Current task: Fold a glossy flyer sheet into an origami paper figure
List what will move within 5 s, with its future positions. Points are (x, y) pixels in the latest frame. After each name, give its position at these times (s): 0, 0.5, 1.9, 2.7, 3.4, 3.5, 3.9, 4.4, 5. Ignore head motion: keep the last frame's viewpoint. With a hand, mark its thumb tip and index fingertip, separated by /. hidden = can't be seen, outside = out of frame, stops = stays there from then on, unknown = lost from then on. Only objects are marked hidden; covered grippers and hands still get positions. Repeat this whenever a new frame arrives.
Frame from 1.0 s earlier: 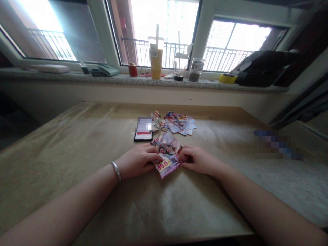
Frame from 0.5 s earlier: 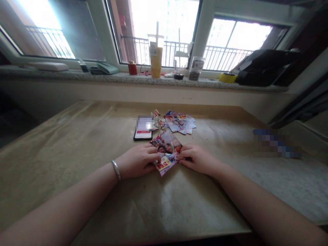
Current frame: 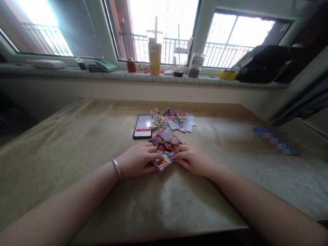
left hand: (161, 167)/(165, 161) (166, 159)/(163, 163) (159, 153)/(154, 155) (158, 157)/(155, 160) (160, 156)/(158, 157) (160, 157)/(159, 156) (164, 159)/(162, 157) (166, 161)/(169, 156) (168, 163)/(171, 158)
right hand: (175, 161)/(170, 162) (175, 159)/(172, 161) (178, 156)/(172, 155) (178, 157)/(171, 155) (177, 157)/(171, 156) (177, 157)/(171, 155) (177, 156)/(171, 155) (177, 156)/(173, 156) (180, 156)/(178, 158)

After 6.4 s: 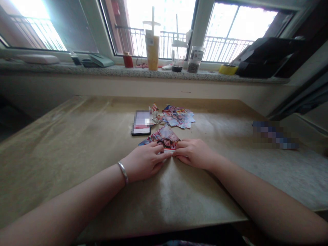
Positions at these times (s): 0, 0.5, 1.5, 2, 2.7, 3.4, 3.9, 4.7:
left hand: (164, 162)/(173, 155) (164, 163)/(171, 157) (165, 163)/(172, 157) (165, 163)/(172, 157) (166, 160)/(175, 155) (160, 159)/(168, 159) (155, 161)/(164, 161) (156, 156)/(165, 157)
right hand: (177, 156)/(173, 157) (180, 155)/(177, 157) (192, 151)/(190, 155) (197, 150)/(195, 155) (178, 154)/(174, 157) (173, 161)/(177, 158) (176, 157)/(176, 157) (178, 154)/(173, 155)

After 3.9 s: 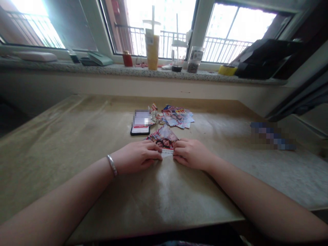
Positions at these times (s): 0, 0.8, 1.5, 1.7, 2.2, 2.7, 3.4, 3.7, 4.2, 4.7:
glossy printed flyer sheet: (165, 140) (166, 140) (165, 140) (165, 140) (164, 141) (165, 141) (166, 141) (166, 141) (167, 140) (171, 146)
left hand: (154, 161)/(163, 161) (154, 155)/(164, 157) (147, 155)/(158, 159) (147, 155)/(156, 160) (143, 155)/(153, 162) (147, 156)/(149, 160) (150, 157)/(158, 160) (146, 155)/(154, 161) (159, 154)/(167, 152) (159, 155)/(168, 155)
right hand: (175, 157)/(175, 157) (177, 153)/(172, 155) (177, 154)/(172, 155) (177, 153)/(172, 155) (177, 153)/(172, 155) (176, 153)/(172, 155) (188, 152)/(183, 157) (190, 151)/(188, 156) (183, 144)/(176, 142) (182, 145)/(176, 136)

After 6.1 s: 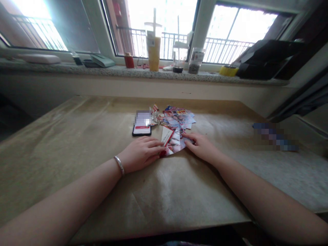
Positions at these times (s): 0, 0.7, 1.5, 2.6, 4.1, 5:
glossy printed flyer sheet: (172, 141) (173, 142) (177, 146) (175, 145) (171, 145) (172, 146)
left hand: (160, 155)/(168, 150) (158, 156)/(166, 149) (161, 156)/(171, 157) (159, 155)/(167, 155) (161, 157)/(171, 153) (160, 156)/(171, 152)
right hand: (185, 142)/(180, 136) (188, 152)/(177, 147) (184, 153)/(182, 155) (180, 144)/(183, 147) (173, 149)/(175, 149) (173, 148)/(175, 148)

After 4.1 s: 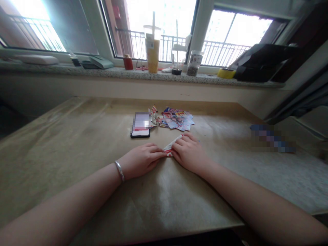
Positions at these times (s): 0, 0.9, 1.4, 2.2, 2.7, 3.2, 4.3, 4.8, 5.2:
left hand: (159, 160)/(170, 156) (159, 158)/(170, 155) (159, 158)/(170, 155) (158, 159)/(168, 156) (155, 157)/(163, 158) (156, 158)/(165, 157) (155, 158)/(164, 158) (156, 158)/(164, 157) (152, 157)/(161, 159)

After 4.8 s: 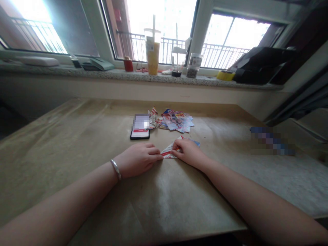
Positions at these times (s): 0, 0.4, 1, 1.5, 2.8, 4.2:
glossy printed flyer sheet: (170, 150) (170, 151) (171, 150) (171, 151) (175, 145) (171, 146)
left hand: (156, 160)/(164, 159) (152, 159)/(160, 161) (149, 159)/(158, 162) (153, 159)/(163, 156) (158, 161)/(170, 157) (155, 160)/(164, 159)
right hand: (172, 152)/(174, 152) (172, 152)/(174, 152) (173, 152)/(175, 152) (172, 152)/(175, 152) (173, 159)/(167, 159) (180, 156)/(176, 159)

